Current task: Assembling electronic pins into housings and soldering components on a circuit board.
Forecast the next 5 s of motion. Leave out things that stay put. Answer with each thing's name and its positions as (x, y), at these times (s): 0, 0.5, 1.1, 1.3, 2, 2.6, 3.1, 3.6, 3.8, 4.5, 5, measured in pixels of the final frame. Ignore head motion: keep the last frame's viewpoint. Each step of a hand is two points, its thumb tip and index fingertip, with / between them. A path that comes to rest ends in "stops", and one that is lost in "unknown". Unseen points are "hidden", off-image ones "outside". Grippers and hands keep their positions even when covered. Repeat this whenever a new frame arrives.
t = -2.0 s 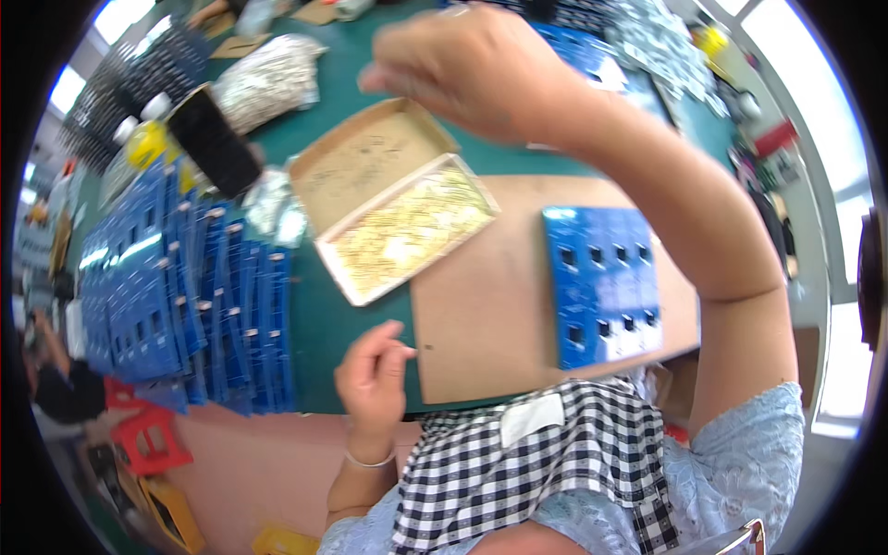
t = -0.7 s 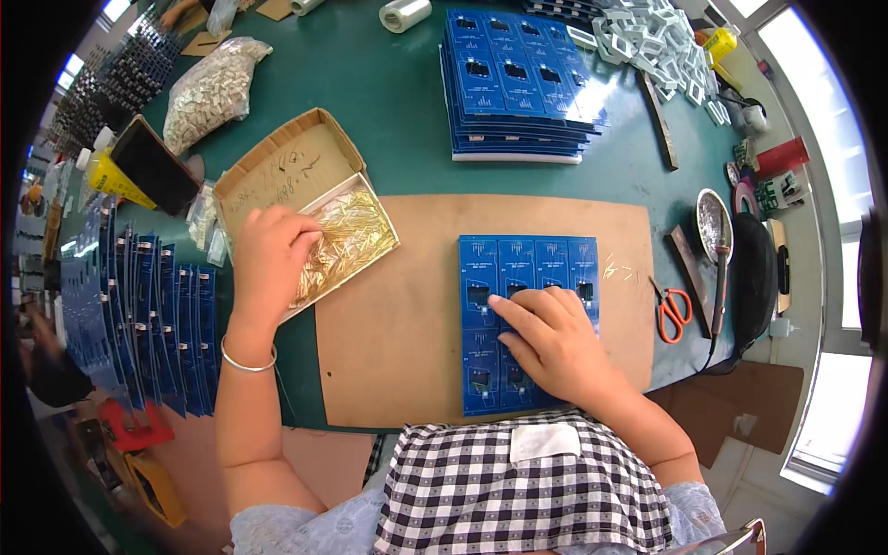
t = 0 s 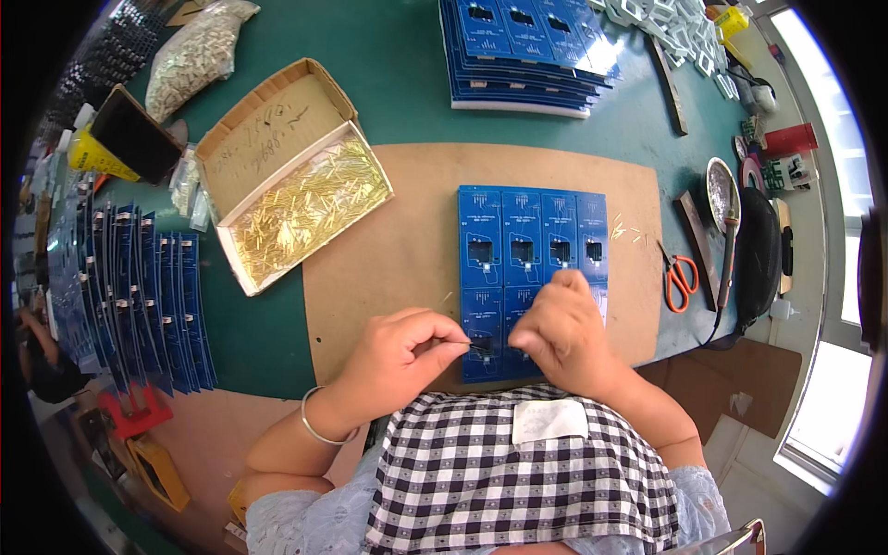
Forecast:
thin gold metal pin: hidden hidden (466, 329) (467, 334) (459, 359) (462, 359) (465, 356) (466, 358) (474, 366) (487, 349) hidden
left hand: (460, 348)/(459, 340) (473, 351)/(471, 342) (461, 329)/(461, 322) (460, 333)/(460, 326) (451, 359)/(446, 355) (456, 361)/(447, 358) (458, 360)/(449, 354) (461, 358)/(450, 353) (465, 362)/(459, 354) (457, 364)/(432, 364) (437, 339)/(431, 347)
right hand: (500, 341)/(520, 333) (489, 347)/(489, 343) (585, 285)/(582, 276) (594, 293)/(582, 288) (508, 342)/(484, 311) (500, 330)/(472, 297) (495, 333)/(480, 316) (493, 345)/(488, 330) (483, 372)/(477, 359) (490, 344)/(492, 335) (489, 351)/(486, 337)

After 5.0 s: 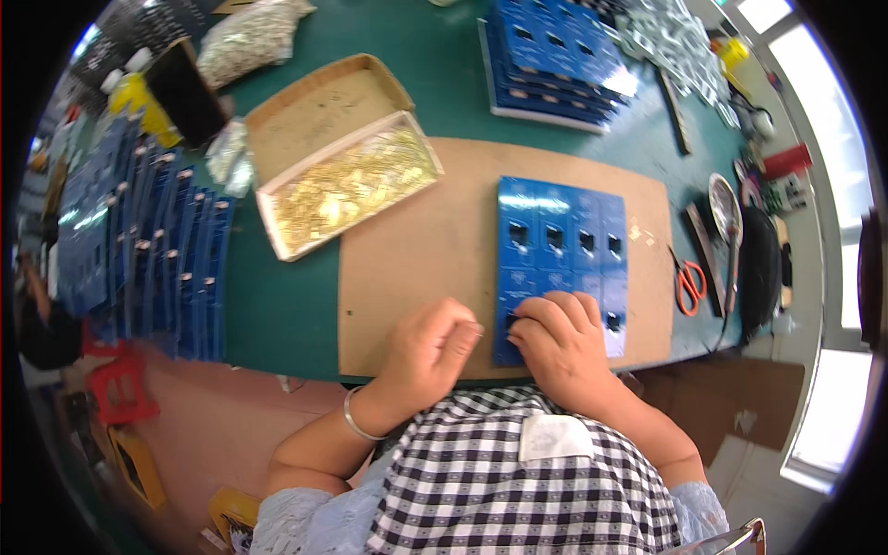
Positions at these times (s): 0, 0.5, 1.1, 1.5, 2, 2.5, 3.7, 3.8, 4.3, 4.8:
thin gold metal pin: hidden hidden hidden hidden (549, 341) (518, 341) (509, 334) (511, 337) hidden hidden
left hand: (474, 322)/(464, 334) (504, 340)/(475, 346) (498, 330)/(493, 363) (527, 352)/(505, 365) (359, 169)/(369, 160) (353, 163)/(350, 159) (357, 163)/(365, 156) (361, 163)/(369, 158) (442, 290)/(454, 278) (508, 350)/(520, 321)
right hand: (519, 343)/(517, 328) (523, 369)/(523, 332) (498, 366)/(502, 353) (517, 359)/(527, 360) (552, 347)/(559, 342) (525, 342)/(530, 337) (529, 359)/(520, 343) (529, 355)/(520, 342) (532, 354)/(529, 342) (530, 352)/(531, 342)

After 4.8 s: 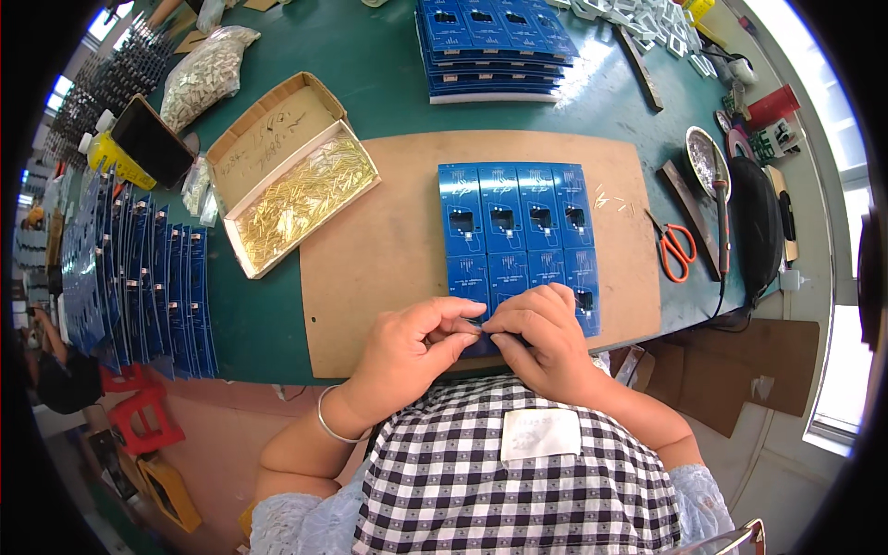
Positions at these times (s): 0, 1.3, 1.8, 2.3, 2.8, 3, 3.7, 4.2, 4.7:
left hand: (469, 338)/(478, 307) (452, 329)/(455, 325) (453, 332)/(457, 324) unknown
right hand: (493, 338)/(490, 328) (522, 323)/(528, 319) (527, 323)/(531, 320) (526, 322)/(533, 320) (526, 321)/(530, 319) (523, 321)/(526, 315) (528, 339)/(522, 322) (515, 342)/(517, 326) (491, 344)/(494, 327)

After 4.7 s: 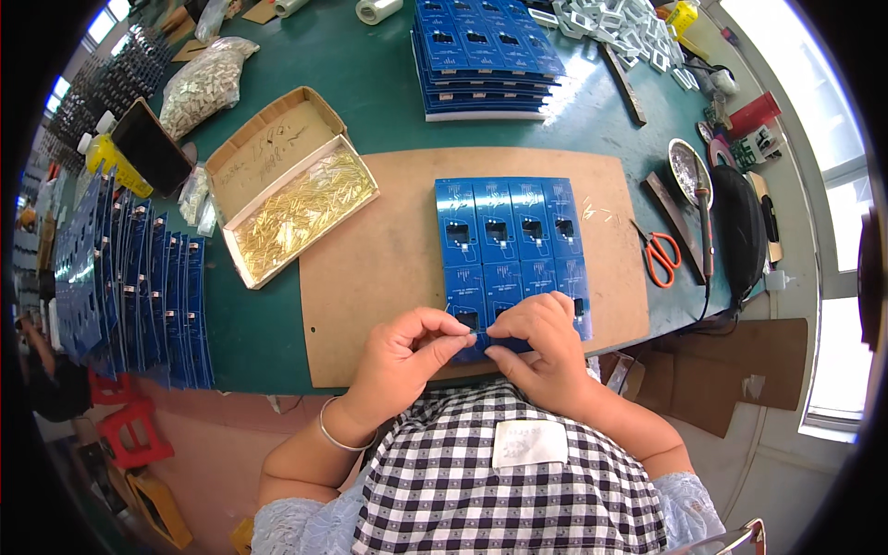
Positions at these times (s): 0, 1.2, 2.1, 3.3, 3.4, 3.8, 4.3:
left hand: (461, 341)/(464, 323) (263, 276)/(275, 257) (264, 273)/(273, 261) (287, 207)/(283, 205) (284, 208)/(279, 207) (481, 393)/(479, 384) (486, 393)/(484, 388)
right hand: (487, 351)/(491, 334) (522, 312)/(526, 308) (515, 318)/(512, 313) (519, 315)/(511, 289) (534, 310)/(527, 287) (502, 390)/(497, 372) (512, 375)/(516, 369)

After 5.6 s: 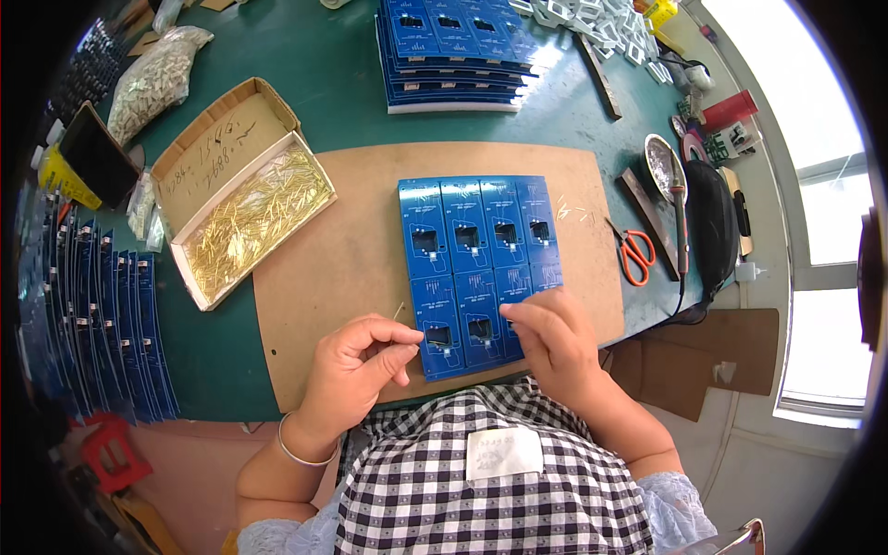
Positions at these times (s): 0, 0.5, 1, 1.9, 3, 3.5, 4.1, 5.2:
thin gold metal pin: (400, 311) (397, 305) (404, 302) (427, 322) (415, 341) (407, 351) hidden hidden
left hand: (409, 351)/(416, 340) (410, 348)/(415, 339) (411, 342)/(424, 325) (439, 362)/(443, 345) (408, 351)/(406, 340) (401, 351)/(397, 346) (476, 385)/(472, 381) (211, 214)/(211, 208)
right hand: (515, 332)/(494, 317) (492, 319)/(475, 301) (488, 336)/(466, 314) (459, 364)/(453, 353) (486, 341)/(484, 334) (496, 354)/(489, 334) (479, 379)/(482, 376) (518, 335)/(522, 329)

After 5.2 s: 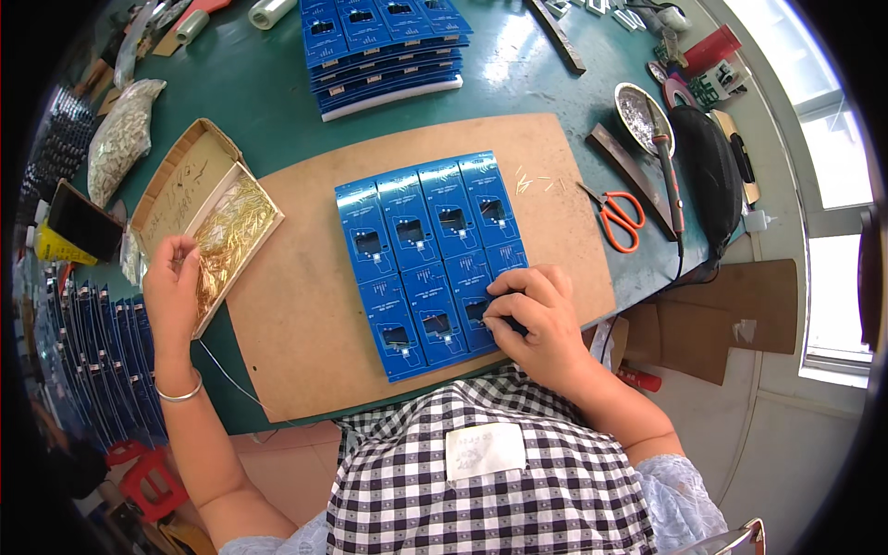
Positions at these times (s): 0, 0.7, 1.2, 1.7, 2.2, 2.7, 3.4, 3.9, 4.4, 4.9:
thin gold metal pin: hidden (411, 320) (417, 312) (435, 320) (406, 351) (407, 349) (452, 372) (446, 358) (447, 357) (461, 364)
left hand: (191, 250)/(190, 245) (419, 361)/(429, 346) (426, 358)/(429, 327) (442, 364)/(444, 333) (397, 349)/(397, 347) (402, 352)/(405, 339) (447, 373)/(446, 364) (435, 359)/(430, 354) (434, 359)/(431, 353) (446, 367)/(446, 357)
right hand: (492, 323)/(493, 317) (495, 338)/(483, 314) (491, 331)/(486, 315) (461, 354)/(460, 352) (497, 321)/(498, 315) (491, 326)/(492, 322) (462, 372)/(464, 364) (531, 315)/(534, 309) (526, 317)/(530, 309) (496, 354)/(501, 331)

